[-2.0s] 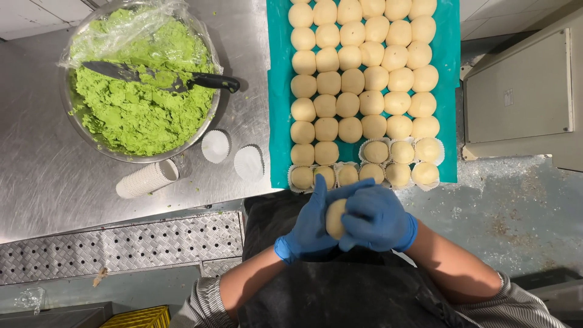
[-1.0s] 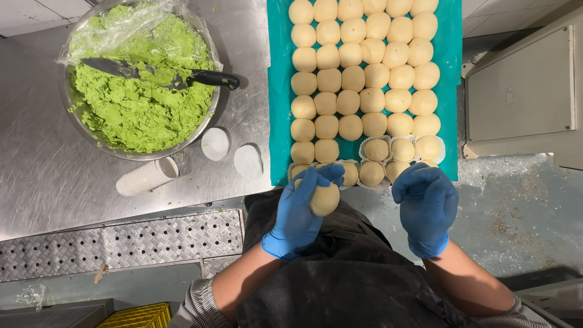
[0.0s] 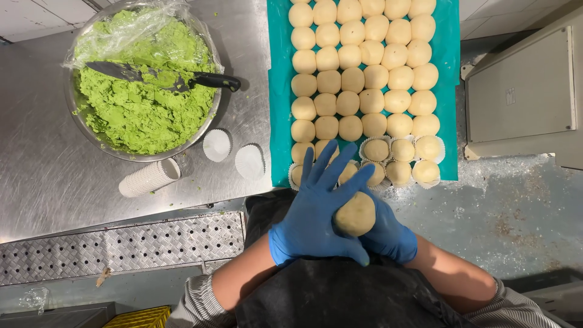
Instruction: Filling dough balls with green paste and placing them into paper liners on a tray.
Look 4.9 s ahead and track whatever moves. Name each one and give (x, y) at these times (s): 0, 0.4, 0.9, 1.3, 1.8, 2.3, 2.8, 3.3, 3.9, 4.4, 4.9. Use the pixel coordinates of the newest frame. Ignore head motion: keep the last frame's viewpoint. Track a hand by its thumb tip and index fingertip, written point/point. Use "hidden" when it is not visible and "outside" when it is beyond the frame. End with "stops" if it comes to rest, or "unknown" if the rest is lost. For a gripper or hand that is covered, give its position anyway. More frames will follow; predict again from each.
pale dough ball: (355, 214) (350, 221) (336, 208) (325, 206) (314, 212) (321, 204) (327, 197) (381, 194) (333, 174) (332, 174) (371, 149)
white paper liner: (250, 162) (250, 162) (250, 162) (250, 162) (250, 162) (250, 162) (250, 162) (264, 156) (322, 186) (332, 167) (370, 149)
left hand: (377, 247)/(377, 177) (363, 219)/(377, 193) (325, 177)/(357, 183) (317, 188)/(336, 170) (262, 163)/(326, 134) (260, 164)/(330, 144) (289, 162)/(289, 127) (257, 143)/(260, 142) (320, 166)/(324, 165) (320, 166)/(335, 158) (305, 170)/(309, 152)
right hand: (342, 232)/(333, 206) (338, 233)/(334, 181) (329, 219)/(335, 194) (321, 199)/(322, 182) (302, 233)/(305, 206) (286, 238)/(280, 222) (313, 205)/(321, 180) (393, 178)/(383, 172) (340, 178)/(331, 154) (321, 185)/(333, 155) (377, 152)/(381, 135)

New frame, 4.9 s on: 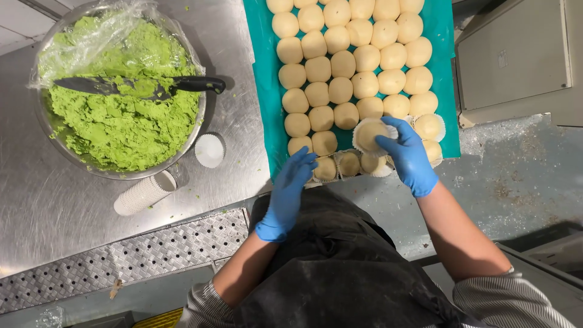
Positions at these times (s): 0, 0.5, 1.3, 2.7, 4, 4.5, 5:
pale dough ball: (372, 136) (343, 138) hidden (349, 137) stops
white paper liner: (371, 137) (340, 137) hidden (349, 138) stops
pale dough ball: (324, 143) (324, 143) (323, 141) (334, 207) (343, 202) (342, 203) (351, 204)
left hand: (308, 168)/(309, 148) (282, 175)/(289, 162) (282, 177)/(290, 163) (323, 207)/(322, 183) (327, 210)/(330, 192) (331, 205)/(331, 189) (341, 218)/(328, 189)
right hand: (379, 139)/(380, 121) (343, 151)/(335, 133) (326, 145)/(335, 133) (337, 203)/(332, 183) (339, 215)/(338, 188) (347, 201)/(345, 186) (354, 199)/(352, 188)

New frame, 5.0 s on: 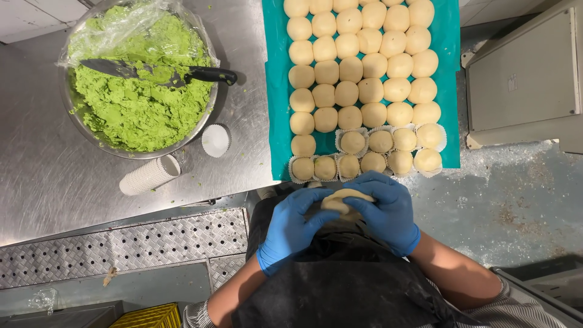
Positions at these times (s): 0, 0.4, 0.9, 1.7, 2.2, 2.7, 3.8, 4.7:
pale dough ball: (344, 201) (347, 202) (346, 201) (346, 203) (340, 205) (274, 205) (118, 191) (105, 186)
black-handled knife: (159, 73) (159, 73) (159, 73) (159, 73) (159, 73) (159, 73) hidden (160, 90)
left hand: (334, 215)/(324, 186) (339, 219)/(331, 190) (333, 212)/(331, 194) (336, 217)/(334, 194) (328, 214)/(320, 202) (261, 221)/(266, 183) (87, 192)/(118, 180) (73, 188)/(104, 173)
right hand: (349, 201)/(348, 190) (350, 201)/(349, 189) (348, 207)/(349, 193) (353, 206)/(349, 195) (343, 215)/(341, 196) (286, 203)/(281, 196) unknown

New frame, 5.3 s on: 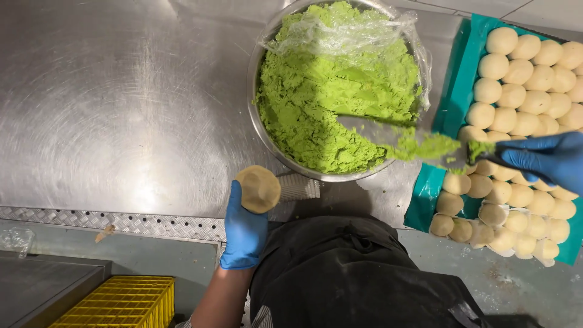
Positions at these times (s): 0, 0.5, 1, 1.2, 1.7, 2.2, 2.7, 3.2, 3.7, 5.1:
pale dough ball: (257, 189) (257, 188) (256, 189) (259, 189) (271, 189) (269, 189) (264, 185) (275, 180) (313, 158) (311, 156)
black-handled knife: (437, 148) (432, 145) (416, 91) (362, 84) stops
lump of green paste: hidden hidden hidden hidden hidden hidden hidden hidden (350, 151) (311, 157)
left hand: (231, 184)/(247, 171) (232, 185)/(249, 174) (230, 188)/(248, 174) (231, 188)/(248, 174) (245, 185)/(262, 172) (244, 185)/(261, 173) (237, 182)/(255, 170) (247, 175)/(266, 163) (288, 149)/(309, 140) (303, 150)/(312, 138)
right hand: (477, 128)/(470, 121) (472, 159)/(463, 150) (460, 119)/(457, 97) (411, 103)/(411, 86) (316, 129)/(332, 118) (304, 118)/(311, 96) (359, 141)/(353, 114) (360, 151)/(349, 134) (354, 162)/(351, 138) (358, 150)/(356, 142)

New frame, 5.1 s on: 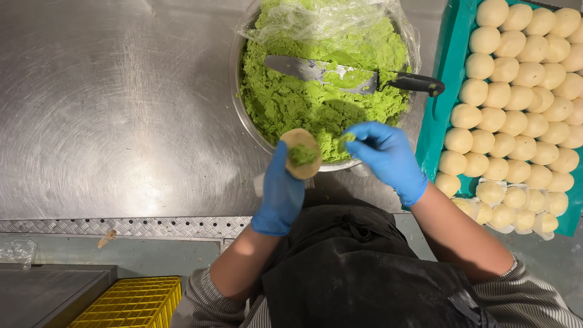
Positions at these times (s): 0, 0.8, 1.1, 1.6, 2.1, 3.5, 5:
pale dough ball: (301, 154) (310, 162) (312, 163) (305, 161) (325, 179) (500, 249) (521, 267)
lump of green paste: (302, 155) (309, 162) (308, 161) (305, 161) (324, 178) (501, 247) (524, 267)
left hand: (292, 149)/(301, 136) (308, 162)/(309, 141) (316, 167)/(319, 140) (292, 160)/(300, 143) (321, 176)/(328, 158) (509, 253)/(508, 239) (541, 264)/(532, 247)
right hand: (348, 145)/(345, 137) (352, 143)/(354, 121) (327, 194)/(321, 152) (367, 126)/(370, 106) (364, 186)/(349, 179) (519, 251)/(525, 241) (534, 279)/(548, 271)

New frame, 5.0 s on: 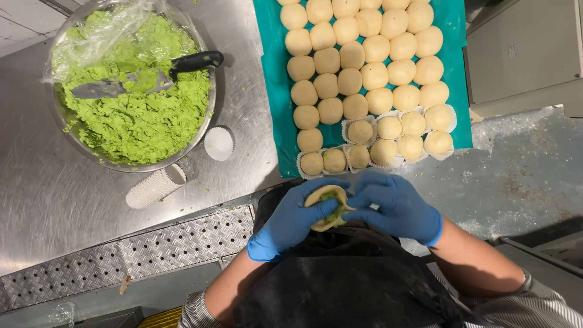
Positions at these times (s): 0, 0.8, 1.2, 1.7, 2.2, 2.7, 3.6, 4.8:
pale dough ball: (327, 207) (335, 214) (339, 195) (336, 201) (342, 202) (342, 214) (341, 198) (345, 202)
lump of green paste: (330, 206) (336, 222) (341, 194) (338, 213) (343, 202) hidden hidden (348, 194)
left hand: (332, 198)/(342, 182) (338, 208)/(353, 190) (335, 201)/(355, 179) (338, 195)/(349, 174) (342, 204)/(356, 179) (343, 209)/(358, 187) (337, 197)/(350, 172) (336, 200)/(356, 177)
right hand: (347, 213)/(356, 202) (352, 220)/(353, 206) (355, 195)/(360, 190) (352, 213)/(358, 200) (353, 203)/(354, 183) (352, 232)/(358, 213) (351, 218)/(356, 203) (354, 210)/(355, 192)

